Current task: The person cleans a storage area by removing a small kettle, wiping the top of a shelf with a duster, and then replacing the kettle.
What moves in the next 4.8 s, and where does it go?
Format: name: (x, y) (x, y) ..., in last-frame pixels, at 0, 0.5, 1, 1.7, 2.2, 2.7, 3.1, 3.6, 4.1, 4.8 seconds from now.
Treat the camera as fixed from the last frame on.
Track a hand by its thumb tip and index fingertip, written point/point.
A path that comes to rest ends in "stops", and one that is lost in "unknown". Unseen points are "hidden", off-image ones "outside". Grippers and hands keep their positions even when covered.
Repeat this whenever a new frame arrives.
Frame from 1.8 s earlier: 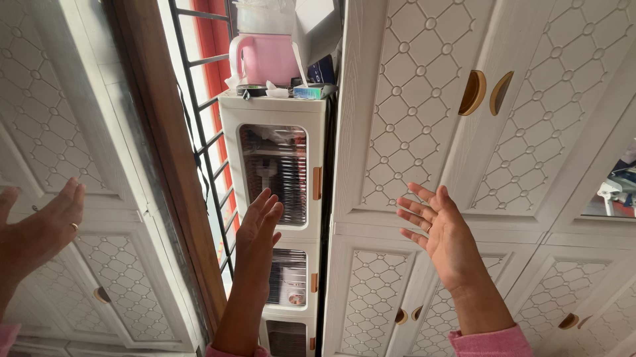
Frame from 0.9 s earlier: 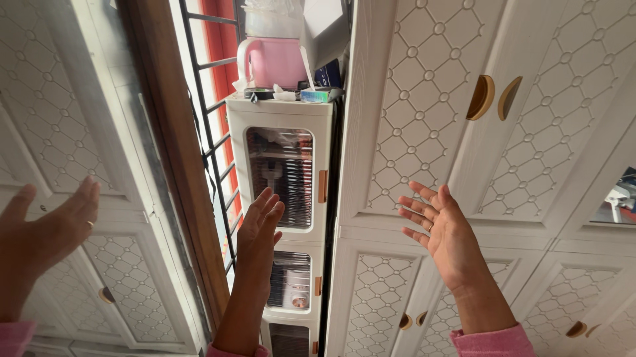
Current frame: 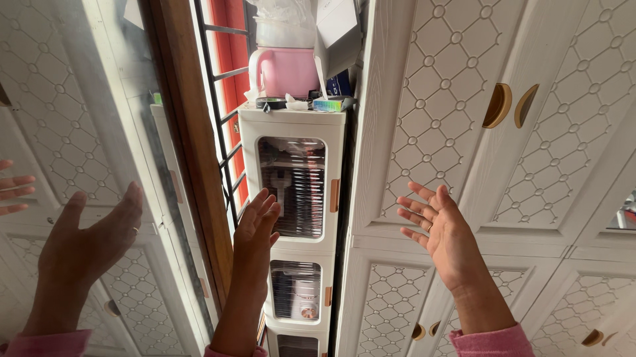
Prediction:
opened white cardboard box: (338, 40) (338, 40) (338, 40) (338, 40) (338, 40) outside outside (305, 5) (303, 18) (284, 37)
left hand: (277, 206)/(267, 193) (275, 183)/(267, 170) (279, 109)/(270, 100) (288, 55)/(275, 48) (295, 40)/(284, 34) (302, 42)/(294, 40) (293, 27)/(286, 38) (302, 34)/(298, 38) (301, 51)/(273, 56) (281, 59)/(258, 73)
right hand: (446, 186)/(410, 187) (432, 157)/(401, 161) (409, 76)/(384, 87) (376, 28)/(362, 34) (313, 55)/(334, 38) (325, 44)/(329, 35) (315, 80)/(318, 53) (319, 120)/(316, 97) (375, 63)/(374, 63) (332, 72)/(329, 61)

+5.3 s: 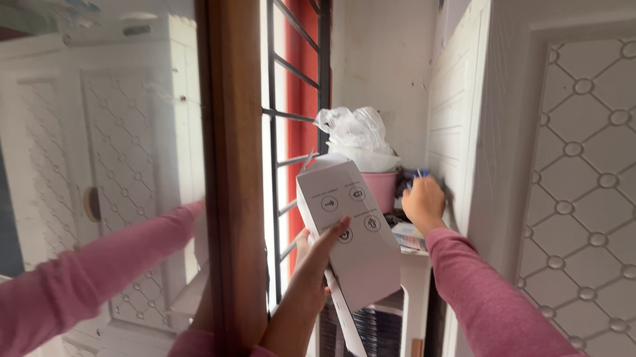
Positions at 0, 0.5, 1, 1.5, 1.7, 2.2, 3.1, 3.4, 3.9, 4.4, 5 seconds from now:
opened white cardboard box: (348, 230) (355, 227) (352, 240) (354, 245) (357, 248) (363, 249) (434, 242) (467, 227) (481, 243) (487, 255) (592, 354)
dark blue plastic packet: (417, 178) (412, 194) (421, 216) (438, 242) (424, 235) (403, 237) hidden hidden hidden hidden hidden
small blue-green carton: (408, 236) (408, 236) (408, 236) (422, 243) (412, 232) (390, 209) hidden hidden hidden hidden hidden
crumpled white tissue: (367, 232) (367, 232) (367, 232) (367, 232) (367, 232) (367, 232) (367, 232) (367, 232) (367, 232) (370, 224) (449, 235)
small round black lid: (334, 230) (334, 230) (334, 230) (334, 230) (334, 230) (334, 230) (334, 230) (334, 230) hidden hidden (427, 247)
left hand: (345, 224)/(316, 225) (351, 223)/(319, 226) (348, 231)/(313, 240) (349, 236)/(314, 243) (352, 239)/(316, 245) (363, 240)/(315, 251) (423, 244)/(402, 214) (356, 245)/(348, 225) (372, 230)/(339, 212) (349, 232)/(352, 222) (442, 254)/(428, 230)
right hand: (406, 191)/(415, 189) (419, 191)/(418, 177) (421, 204)/(422, 207) (415, 250)/(425, 229) (419, 243)/(430, 228) (395, 217)/(400, 208) (430, 223)/(432, 221) (473, 203)/(471, 197) (480, 213)/(486, 205) (490, 221)/(502, 210) (598, 307)/(582, 290)

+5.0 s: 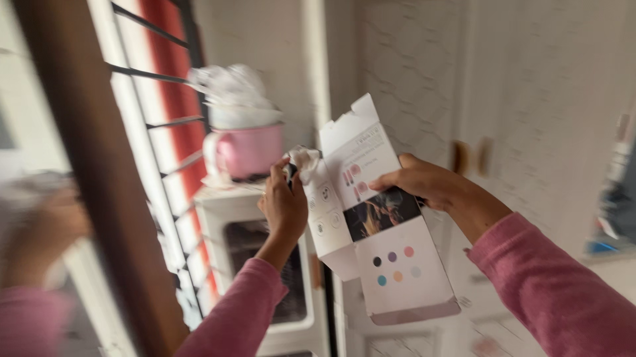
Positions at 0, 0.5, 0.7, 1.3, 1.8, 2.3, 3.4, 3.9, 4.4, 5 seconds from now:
opened white cardboard box: (378, 213) (601, 319) outside outside outside outside outside outside outside outside
crumpled white tissue: (304, 162) (517, 259) (594, 308) outside outside outside outside outside outside outside
small round black lid: (290, 174) (497, 262) (578, 311) hidden hidden hidden hidden hidden hidden hidden
left hand: (298, 176)/(288, 160) (498, 269)/(485, 248) (581, 322)/(563, 295) outside outside outside outside outside outside outside
right hand: (374, 184)/(376, 179) (595, 284)/(572, 266) outside outside outside outside outside outside outside outside

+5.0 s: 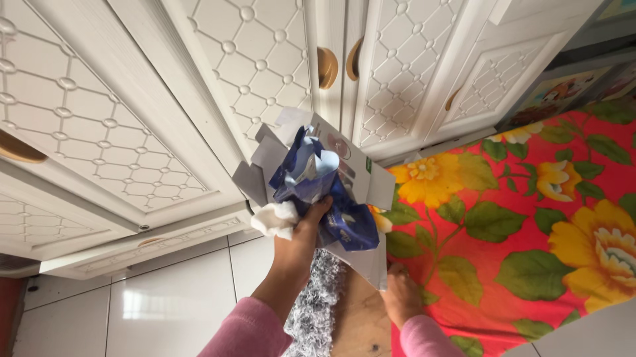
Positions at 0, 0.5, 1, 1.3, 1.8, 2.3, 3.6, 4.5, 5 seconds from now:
opened white cardboard box: (323, 188) (416, 140) (562, 107) (604, 95) outside (521, 176) hidden hidden hidden
dark blue plastic packet: (320, 188) (413, 146) (549, 114) (598, 107) outside (492, 189) hidden hidden hidden
crumpled white tissue: (275, 219) (365, 179) (514, 147) (569, 138) outside (463, 207) hidden hidden hidden
red floral cloth: (517, 233) (625, 204) outside outside hidden hidden hidden hidden hidden
left hand: (327, 202)/(323, 192) (424, 158)/(409, 152) (575, 123)/(540, 125) (623, 111)/(583, 115) outside (510, 190)/(490, 193) (524, 82)/(392, 118) unknown
right hand: (386, 279)/(389, 264) (571, 215)/(547, 199) outside outside outside (542, 175)/(527, 178) (535, 95)/(510, 87) unknown

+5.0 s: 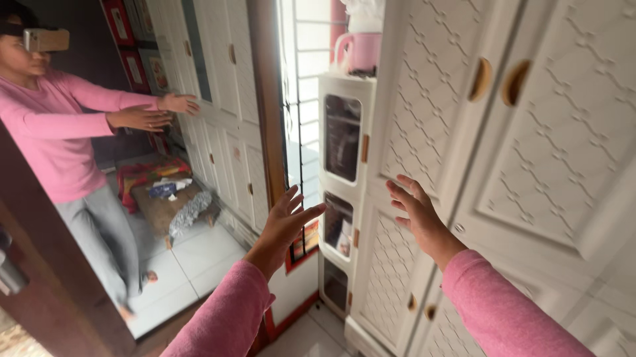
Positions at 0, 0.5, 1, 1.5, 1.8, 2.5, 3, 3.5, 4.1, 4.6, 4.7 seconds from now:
pink electric kettle with plastic-covered top: (364, 42) (364, 42) (364, 42) (364, 42) (364, 42) (364, 42) (363, 28) (356, 16) (341, 11) (323, 15) (315, 16)
left hand: (324, 209)/(295, 189) (290, 106)/(280, 93) (316, 42)/(312, 30) (335, 26)/(328, 16) (338, 29)/(333, 19) (360, 33)/(351, 37) (365, 45)/(357, 48) (360, 35)/(348, 33) (346, 30)/(336, 29) (332, 38)/(320, 36) (325, 39)/(313, 37)
right hand: (391, 185)/(399, 178) (336, 94)/(357, 93) (351, 42)/(373, 38) (373, 24)/(390, 21) (401, 52)/(413, 44) (397, 70)/(403, 70) (372, 27)/(391, 6) (369, 24)/(383, 7) (359, 19)/(374, 0) (338, 24)/(353, 3) (331, 25)/(347, 4)

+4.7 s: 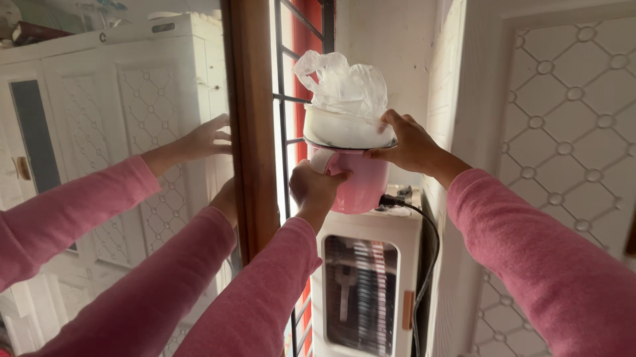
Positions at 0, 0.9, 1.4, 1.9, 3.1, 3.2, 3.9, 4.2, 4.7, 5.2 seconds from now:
pink electric kettle with plastic-covered top: (348, 148) (470, 289) outside hidden hidden hidden hidden hidden hidden hidden
left hand: (351, 176)/(326, 172) (471, 347)/(417, 333) outside unknown
right hand: (365, 158)/(380, 131) (515, 323)/(523, 238) outside unknown

